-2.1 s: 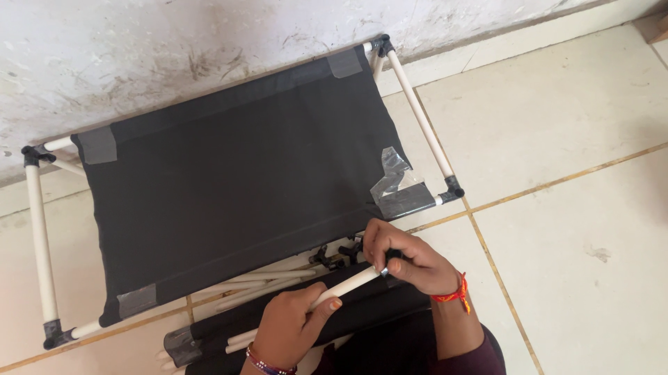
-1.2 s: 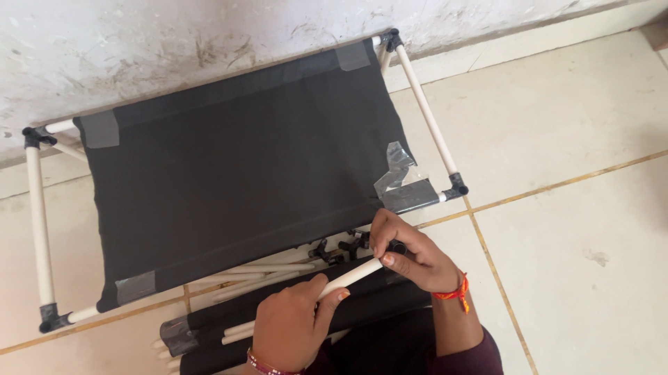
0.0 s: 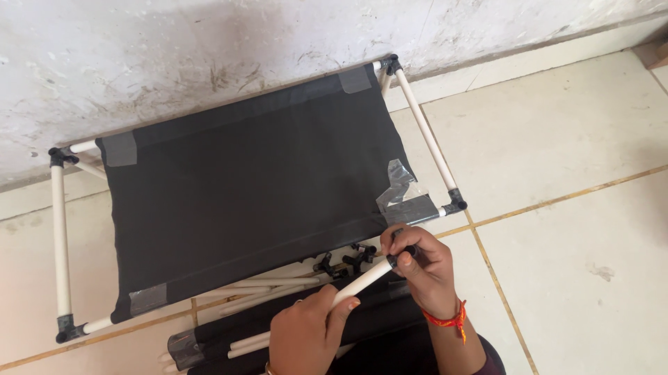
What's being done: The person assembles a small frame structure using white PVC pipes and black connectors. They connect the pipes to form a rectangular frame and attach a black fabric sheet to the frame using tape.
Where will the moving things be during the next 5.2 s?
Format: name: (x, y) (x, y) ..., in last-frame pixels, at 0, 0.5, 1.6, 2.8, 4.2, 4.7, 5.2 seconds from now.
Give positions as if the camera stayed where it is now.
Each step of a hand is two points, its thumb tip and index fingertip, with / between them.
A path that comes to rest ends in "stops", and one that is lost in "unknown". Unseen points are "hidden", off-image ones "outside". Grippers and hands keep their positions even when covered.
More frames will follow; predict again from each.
white PVC pipe: (351, 291) (368, 289) (367, 276) (360, 279) (368, 277) (388, 292) (365, 272)
black taped corner connector: (403, 253) (417, 247) (415, 232) (414, 249) (402, 241) (375, 246) (340, 268)
left hand: (355, 298)/(335, 310) (369, 298)/(357, 319) (372, 284)/(368, 275) (359, 289)/(352, 278) (369, 288)/(363, 278) (355, 278)/(329, 240) (340, 272)/(338, 244)
right hand: (404, 255)/(394, 251) (424, 246)/(414, 247) (423, 240)/(426, 222) (422, 263)/(417, 235) (408, 251)/(404, 205) (395, 241)/(372, 203) (356, 261)/(345, 229)

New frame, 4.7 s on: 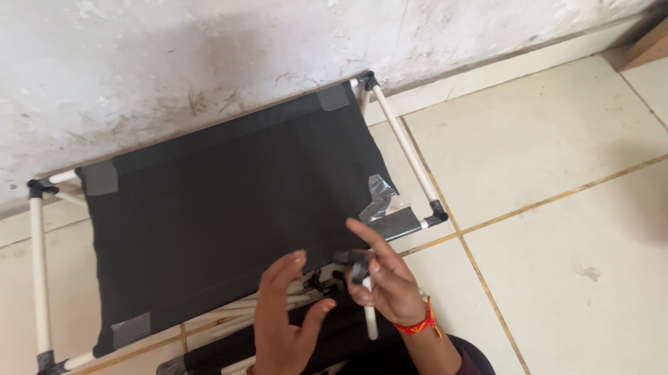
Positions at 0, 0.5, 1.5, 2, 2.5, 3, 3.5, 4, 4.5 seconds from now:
white PVC pipe: (369, 312) (347, 291) (341, 285) (360, 295) hidden hidden hidden hidden hidden
black taped corner connector: (355, 266) (321, 290) (313, 279) (336, 291) (343, 278) (332, 287) (318, 304) (324, 296) (323, 297)
left hand: (336, 300)/(308, 262) (322, 294)/(318, 266) (313, 283)/(319, 257) (329, 287)/(350, 272) (354, 255)/(363, 266) (340, 270)/(344, 273) (325, 291)/(320, 293) (322, 289)/(324, 280) (320, 285)/(322, 291)
right hand: (374, 259)/(351, 222) (337, 282)/(326, 249) (325, 289)/(324, 259) (352, 295)/(358, 235) (357, 278)/(355, 233) (344, 283)/(336, 239) (325, 296)/(307, 260) (333, 295)/(304, 261) (329, 297)/(301, 269)

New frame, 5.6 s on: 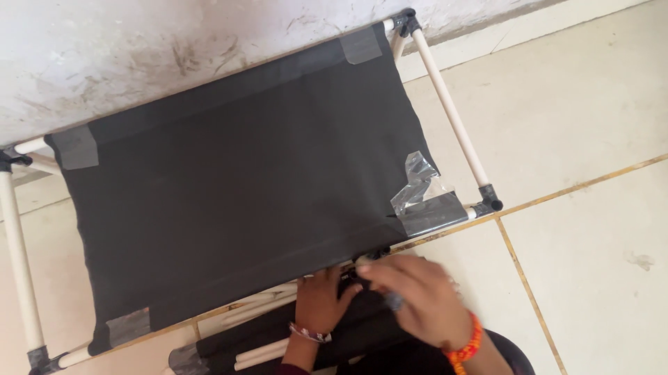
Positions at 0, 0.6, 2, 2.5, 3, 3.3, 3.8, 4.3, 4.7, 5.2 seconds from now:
white PVC pipe: hidden hidden (608, 217) (566, 206) (573, 200) (568, 197) (547, 200) (539, 208) (532, 206) (532, 205)
black taped corner connector: (390, 298) (446, 267) outside outside outside (658, 180) (633, 170) (625, 176) (620, 169) (619, 163)
left hand: (359, 284)/(341, 261) (362, 289)/(344, 263) (359, 284)/(345, 262) (359, 284)/(346, 261) (359, 283)/(346, 260) (360, 282)/(347, 260) (360, 285)/(347, 262) (343, 281)/(333, 266) (340, 284)/(333, 273) (340, 282)/(337, 270)
right hand: (398, 283)/(368, 263) (443, 250)/(447, 236) outside (598, 195)/(576, 160) (590, 207)/(551, 202) (579, 202)/(542, 201) (564, 187)/(532, 181) (553, 198)/(526, 191) (536, 198)/(515, 192) (532, 188)/(516, 182)

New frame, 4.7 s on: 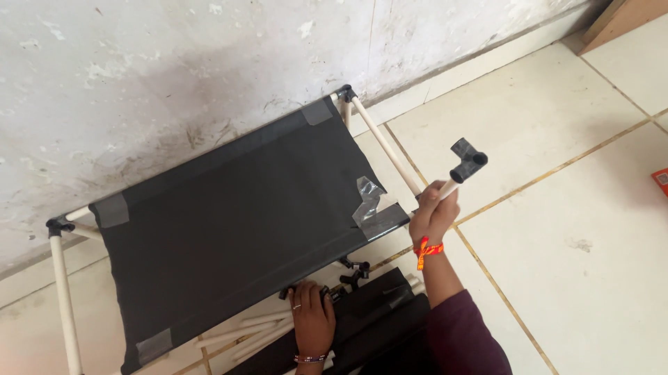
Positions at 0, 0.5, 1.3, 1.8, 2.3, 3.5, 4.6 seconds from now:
white PVC pipe: (438, 197) (438, 196) (462, 191) stops
black taped corner connector: (469, 160) (467, 157) (488, 159) stops
white PVC pipe: hidden hidden hidden hidden (334, 272) (320, 286) (324, 282)
left hand: (327, 296)/(319, 288) (326, 294)/(322, 285) (326, 294)/(321, 283) (324, 292)/(321, 282) (319, 293)/(314, 280) (298, 300)/(295, 290) (287, 306)/(275, 299)
right hand: (436, 190)/(430, 191) (432, 184)/(427, 183) (340, 259)/(337, 252) (348, 239)/(346, 232) (351, 275)/(348, 267) (333, 287)/(332, 280) (330, 284)/(329, 277)

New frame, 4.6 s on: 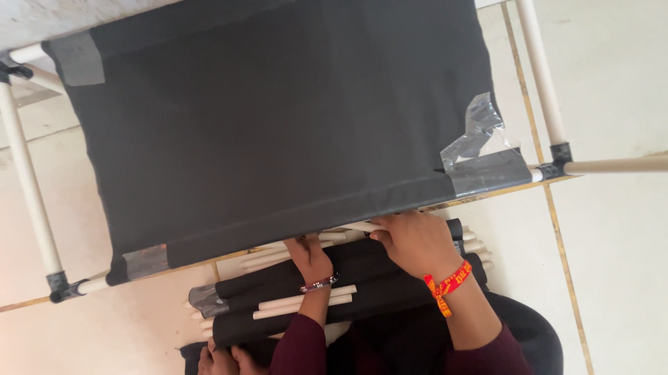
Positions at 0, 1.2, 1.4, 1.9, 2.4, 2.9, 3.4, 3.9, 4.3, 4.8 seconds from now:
white PVC pipe: (365, 226) (346, 235) (343, 237) (332, 239) (373, 229) (391, 233) (407, 245) (415, 244) (421, 240) (419, 245)
black taped corner connector: hidden hidden hidden hidden (326, 230) (338, 232) (340, 241) (331, 236) (318, 233) (334, 248)
left hand: (310, 230)/(299, 219) (307, 229)/(290, 218) (305, 226)/(287, 217) (299, 224)/(277, 216) (324, 229)/(295, 209) (353, 236)/(331, 213) (352, 243)/(344, 224) (340, 237)/(343, 227) (319, 229)/(328, 214) (342, 249)/(337, 236)
right hand: (373, 231)/(372, 221) (359, 240)/(359, 230) (357, 240)/(359, 234) (344, 243)/(344, 242) (379, 235)/(378, 222) (395, 240)/(398, 229) (356, 242)/(359, 234) (348, 236)/(360, 239) (350, 237)/(363, 235) (364, 260)/(357, 247)

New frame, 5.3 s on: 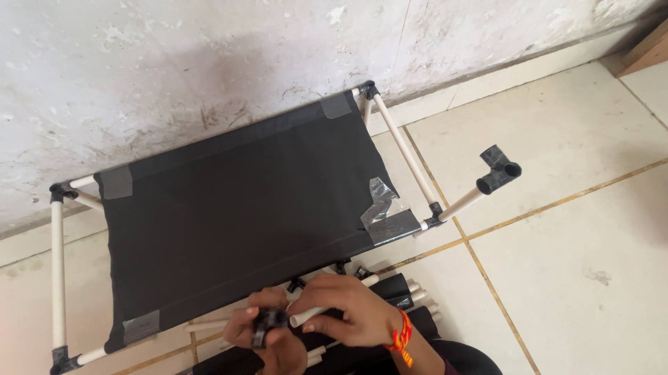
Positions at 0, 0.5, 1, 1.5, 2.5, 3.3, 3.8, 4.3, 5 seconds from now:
white PVC pipe: (336, 299) (357, 279) (362, 268) (377, 267) (379, 271) (355, 300) (350, 283) (353, 232) (372, 49)
black taped corner connector: (268, 324) (307, 278) (325, 254) (343, 254) (348, 268) (318, 296) (310, 269) (297, 215) outside
left hand: (273, 330)/(256, 307) (304, 277)/(297, 261) (330, 258)/(321, 238) (351, 260)/(342, 241) (356, 268)/(363, 248) (327, 294)/(337, 274) (327, 267)/(335, 253) (349, 227)/(354, 220) (379, 52)/(371, 48)
right hand: (309, 329)/(295, 313) (325, 286)/(320, 269) (342, 264)/(341, 249) (355, 257)/(361, 245) (366, 265)/(357, 252) (351, 289)/(327, 275) (355, 279)/(326, 276) (360, 244)/(361, 236) (366, 229)/(371, 235)

